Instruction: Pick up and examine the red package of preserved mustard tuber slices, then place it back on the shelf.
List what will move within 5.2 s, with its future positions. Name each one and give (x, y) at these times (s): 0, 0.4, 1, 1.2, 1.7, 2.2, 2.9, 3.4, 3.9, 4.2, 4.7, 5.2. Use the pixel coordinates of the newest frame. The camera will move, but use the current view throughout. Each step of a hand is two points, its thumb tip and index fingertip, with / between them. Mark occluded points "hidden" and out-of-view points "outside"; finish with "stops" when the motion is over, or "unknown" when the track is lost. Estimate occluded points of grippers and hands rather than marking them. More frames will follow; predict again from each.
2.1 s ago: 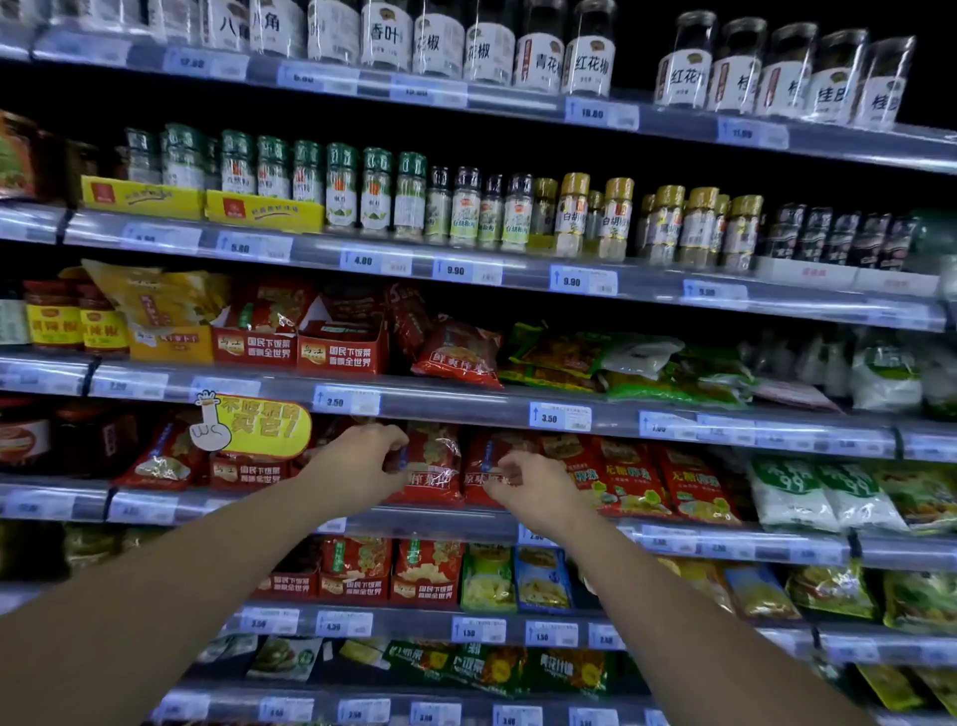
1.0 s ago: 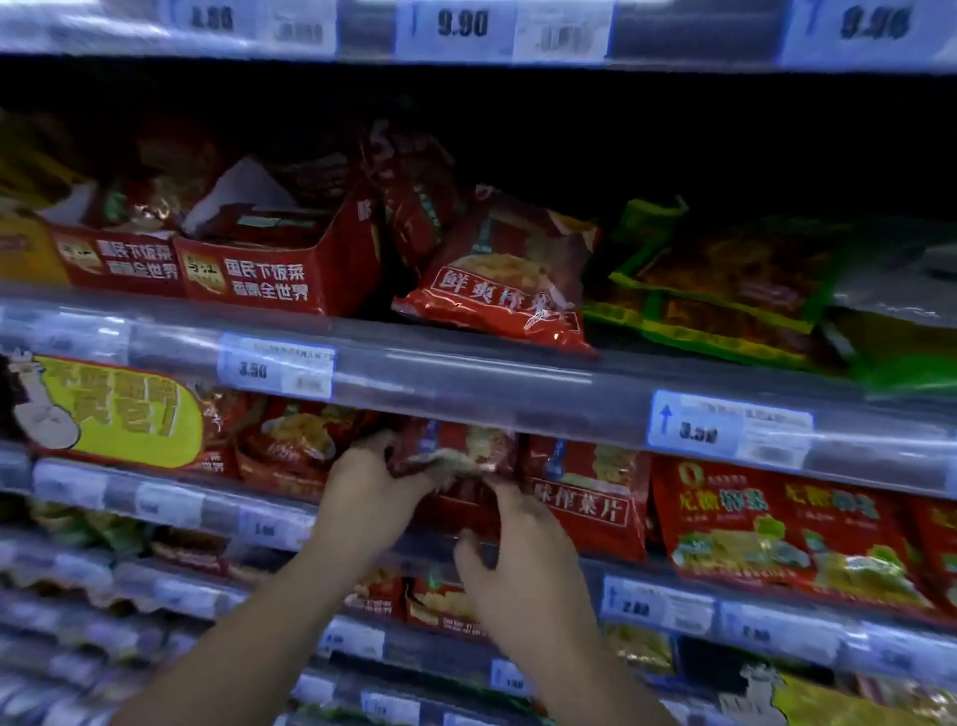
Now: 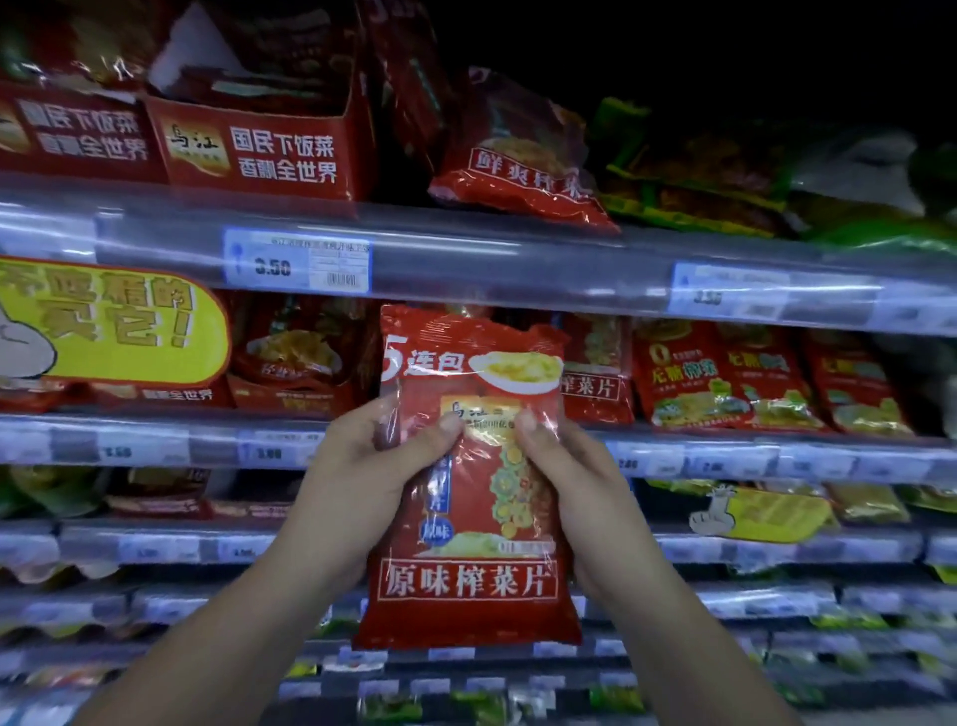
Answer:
red package of mustard tuber slices: (471, 476) (497, 491) (522, 464) (505, 442) (509, 443) (447, 373) (451, 362) (428, 364) stops
red package of mustard tuber slices: (595, 370) (595, 370) (595, 370) (595, 370) (595, 370) (595, 370) (595, 370) (591, 367) (677, 368) (714, 397) (696, 428) (678, 438)
left hand: (452, 420)/(463, 413) (456, 381)/(481, 396) (469, 340)/(494, 363) (444, 309)/(470, 342) (448, 395)/(466, 408) (444, 411)/(434, 345) (430, 397)/(448, 353) (551, 420)/(538, 375) (639, 361)/(565, 339) (652, 410)/(626, 380) (645, 427)/(613, 373) (619, 380)/(623, 364)
right hand: (515, 416)/(498, 407) (566, 393)/(534, 390) (601, 350)/(551, 363) (519, 447)/(509, 416) (544, 426)/(523, 419) (460, 372)/(482, 326) (572, 378)/(580, 356) (581, 366)/(603, 366) (688, 362)/(700, 355) (742, 411)/(735, 385) (708, 444)/(707, 382) (701, 443)/(700, 382)

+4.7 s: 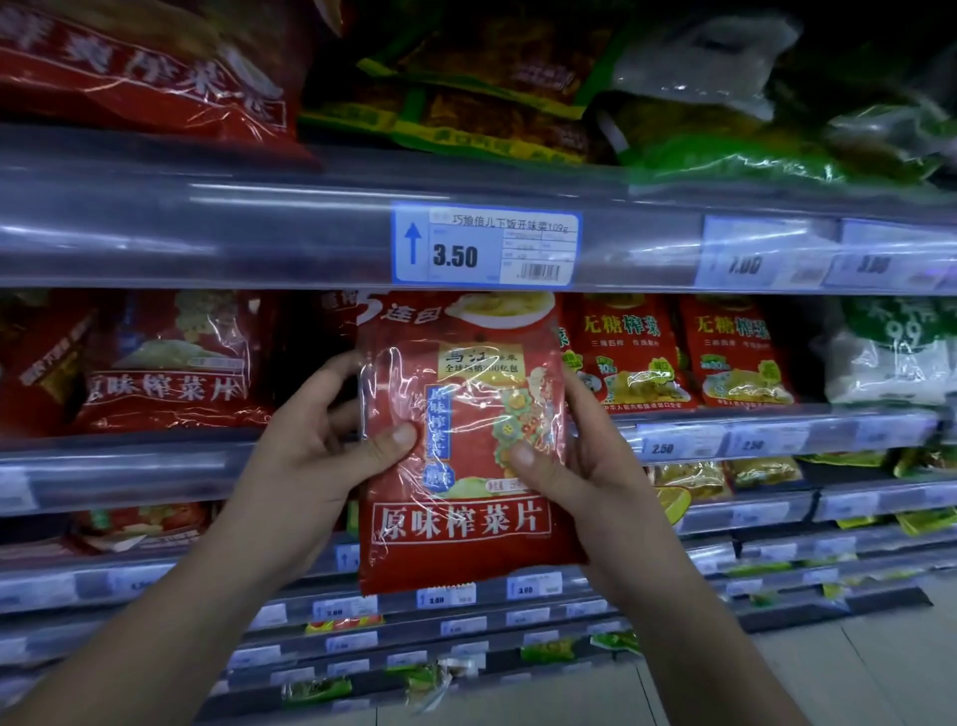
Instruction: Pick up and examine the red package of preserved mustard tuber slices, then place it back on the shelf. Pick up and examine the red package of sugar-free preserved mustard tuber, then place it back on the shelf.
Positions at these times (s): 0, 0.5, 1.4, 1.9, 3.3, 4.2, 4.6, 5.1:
red package of mustard tuber slices: (464, 442) (424, 458) (417, 473) (398, 430) (370, 354) stops
red package of sugar-free mustard tuber: (536, 349) (536, 349) (536, 349) (536, 349) (536, 349) (635, 406) (670, 442) (678, 455)
left hand: (419, 435)/(400, 358) (390, 372)/(396, 349) (327, 340)/(342, 325) (358, 456)/(329, 330) (344, 417)/(343, 360) (643, 453)/(631, 414) (659, 412)/(635, 383) (603, 362)/(621, 375)
right hand: (505, 451)/(526, 363) (495, 451)/(505, 367) (497, 490)/(504, 388) (460, 480)/(494, 352) (508, 355)/(563, 334) (685, 418)/(663, 375) (708, 409)/(687, 373) (704, 414)/(686, 373)

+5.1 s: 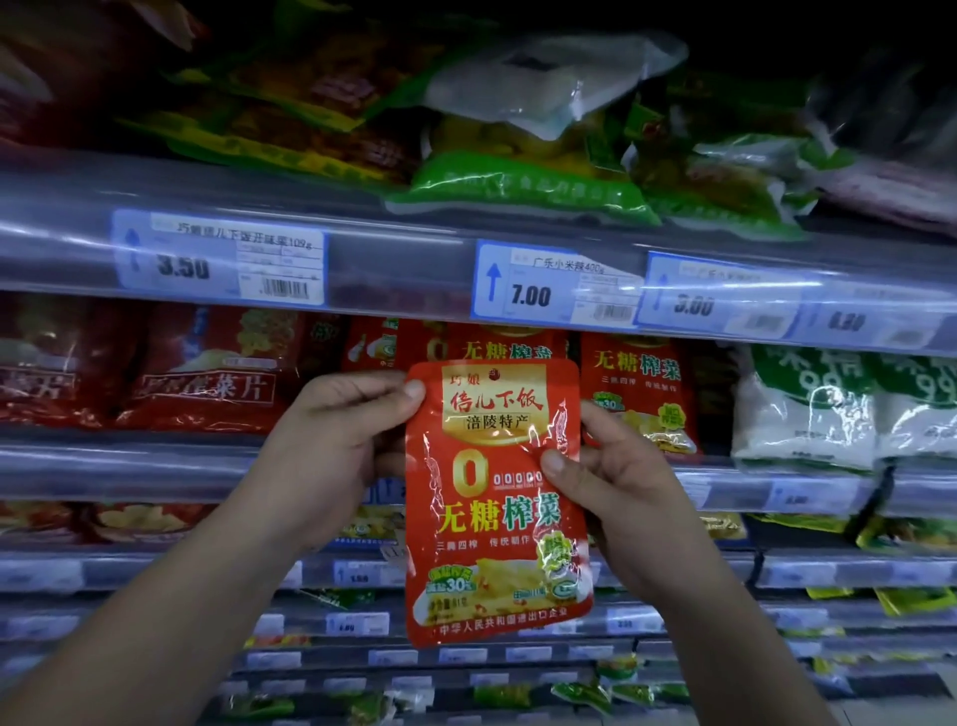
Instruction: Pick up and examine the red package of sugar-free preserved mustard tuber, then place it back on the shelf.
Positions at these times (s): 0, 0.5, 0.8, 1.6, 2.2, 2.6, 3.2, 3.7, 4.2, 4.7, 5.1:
red package of sugar-free mustard tuber: (495, 501) (441, 390) (402, 375) (368, 374) stops
red package of sugar-free mustard tuber: (505, 344) (505, 344) (505, 344) (523, 382) (583, 446) (590, 503) (608, 591) (608, 517) (573, 449) (544, 383) (580, 383)
left hand: (419, 392)/(446, 407) (384, 388)/(369, 313) (375, 404)/(385, 334) (510, 386)/(465, 330) (552, 465)/(521, 339) (527, 525)/(491, 400) (490, 442)/(528, 467) (529, 484)/(544, 506) (480, 444)/(472, 404) (473, 433)/(480, 395) (545, 436)/(548, 409)
right hand: (543, 457)/(525, 410) (443, 427)/(495, 357) (438, 396)/(450, 340) (554, 417)/(568, 357) (602, 422)/(583, 412) (612, 497)/(591, 452) (606, 517)/(571, 467) (612, 484)/(590, 425) (580, 463)/(596, 398) (522, 394)/(543, 345) (633, 399)/(701, 332)

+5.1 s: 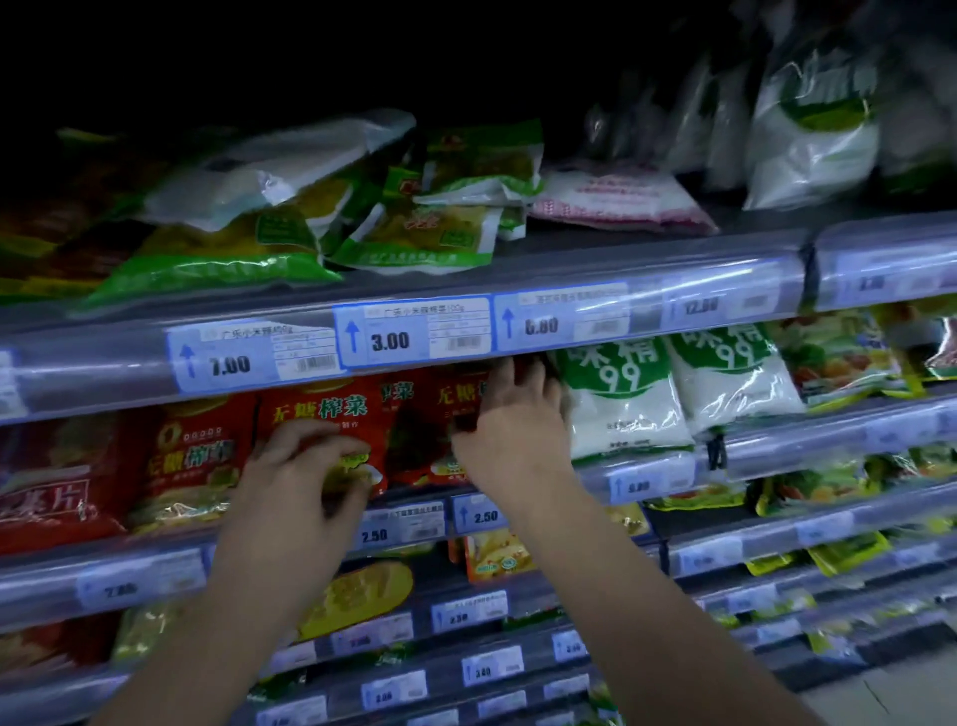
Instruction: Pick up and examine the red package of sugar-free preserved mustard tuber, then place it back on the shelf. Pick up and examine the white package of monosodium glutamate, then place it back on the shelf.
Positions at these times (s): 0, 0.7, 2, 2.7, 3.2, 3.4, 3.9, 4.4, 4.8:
red package of sugar-free mustard tuber: (456, 419) (446, 426) (488, 522) (497, 541) (481, 498) (454, 465) (429, 418) (460, 414) (460, 414)
left hand: (363, 480)/(366, 452) (414, 443)/(381, 381) (439, 481)/(451, 456) (412, 434)/(449, 449) (440, 518)/(466, 507) (419, 486)/(447, 467) (411, 471)/(418, 447) (585, 408)/(538, 385) (657, 384)/(618, 388)
right hand: (453, 425)/(512, 349) (470, 399)/(489, 372) (546, 476)/(514, 452) (548, 469)/(510, 441) (522, 476)/(505, 419) (504, 501)/(502, 427) (484, 437)/(463, 404) (663, 389)/(661, 369) (676, 376)/(669, 341)

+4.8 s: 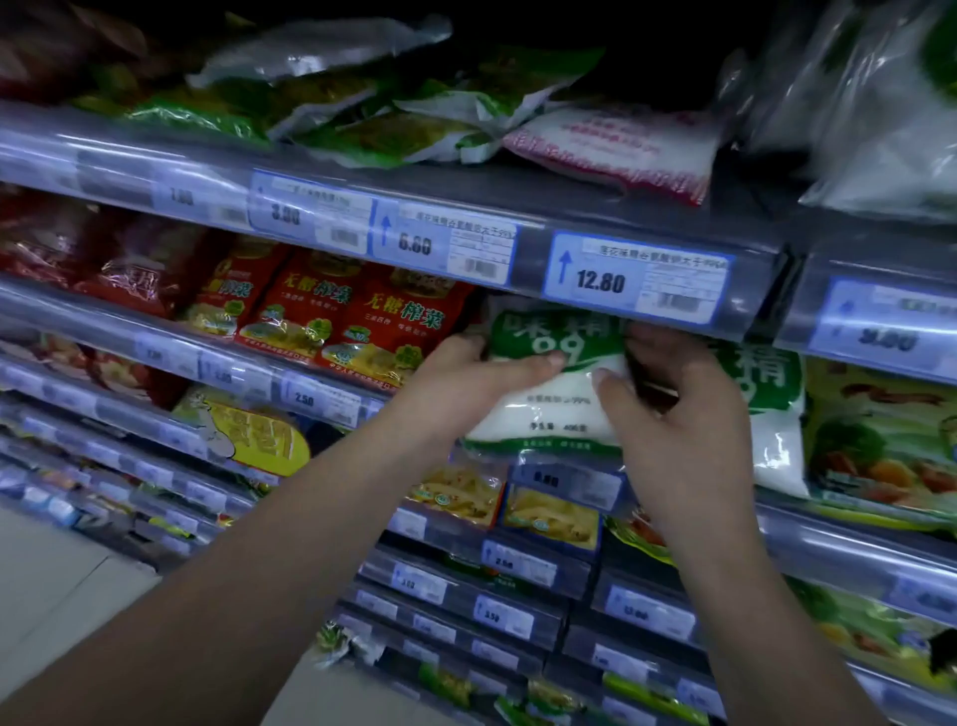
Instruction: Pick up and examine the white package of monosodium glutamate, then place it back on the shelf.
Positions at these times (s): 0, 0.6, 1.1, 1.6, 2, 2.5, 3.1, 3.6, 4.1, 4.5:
white and green MSG package: (550, 377) (508, 509) (549, 574) (571, 599) (584, 516) (593, 503) (521, 364) (504, 348) stops
white and green MSG package: (763, 412) (763, 412) (763, 412) (763, 412) (763, 412) (763, 412) (763, 412) (763, 412) (724, 395) (785, 484)
left hand: (569, 369)/(544, 362) (454, 497)/(480, 497) (477, 473)/(500, 460) (455, 416)/(491, 444) (546, 567)/(561, 531) (519, 532)/(538, 533) (500, 408)/(464, 326) (481, 393)/(460, 318) (729, 406)/(680, 373) (788, 511)/(746, 441)
right hand: (600, 371)/(622, 334) (565, 510)/(537, 469) (573, 545)/(554, 503) (604, 590)/(564, 520) (609, 527)/(597, 452) (627, 554)/(613, 454) (549, 346)/(567, 332) (564, 380)/(584, 325) (726, 438)/(769, 412) (865, 484)/(841, 455)

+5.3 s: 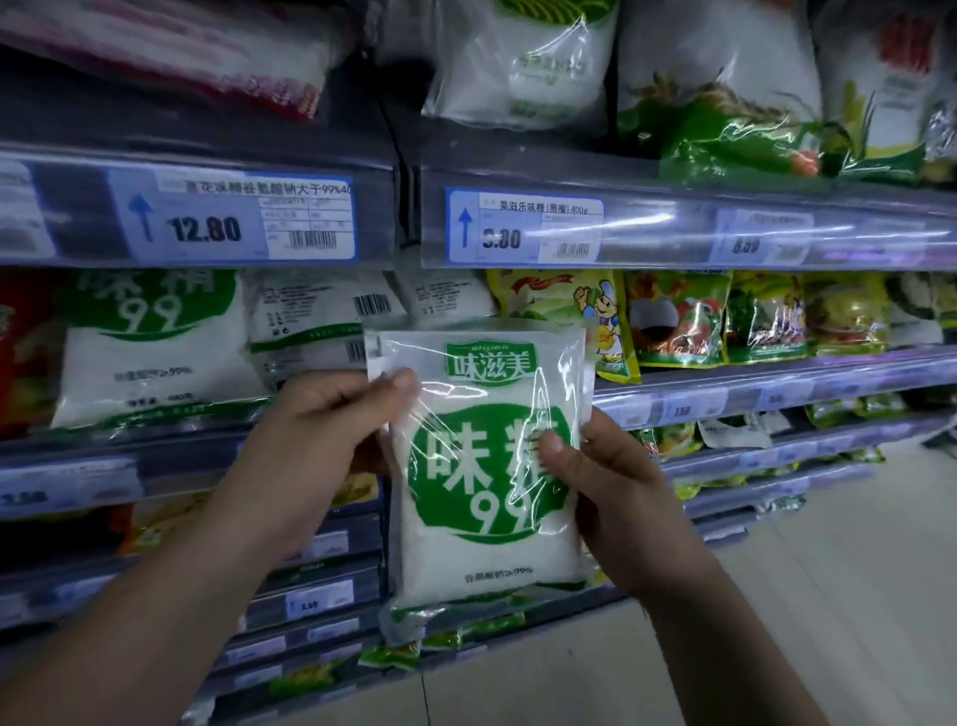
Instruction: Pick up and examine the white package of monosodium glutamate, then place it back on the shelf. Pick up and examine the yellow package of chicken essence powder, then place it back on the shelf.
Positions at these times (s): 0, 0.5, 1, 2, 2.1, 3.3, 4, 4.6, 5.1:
white and green MSG package: (484, 472) (488, 473) (541, 438) (487, 391) (466, 377) (389, 331) (361, 332) stops
yellow package of chicken essence powder: (576, 311) (576, 311) (576, 311) (576, 311) (576, 311) (550, 318) (553, 322) (625, 377) (679, 454)
left hand: (422, 382)/(433, 403) (426, 369)/(444, 374) (458, 340)/(473, 339) (411, 360)/(435, 358) (396, 341)/(422, 336) (393, 345)/(384, 274) (568, 314)/(545, 303) (662, 424)/(618, 385) (703, 454)/(689, 427)
right hand: (544, 447)/(517, 414) (569, 405)/(536, 397) (597, 365)/(543, 359) (537, 418)/(511, 370) (514, 414)/(493, 360) (549, 324)/(548, 292) (622, 346)/(650, 314) (694, 442)/(666, 415) (751, 485)/(727, 468)

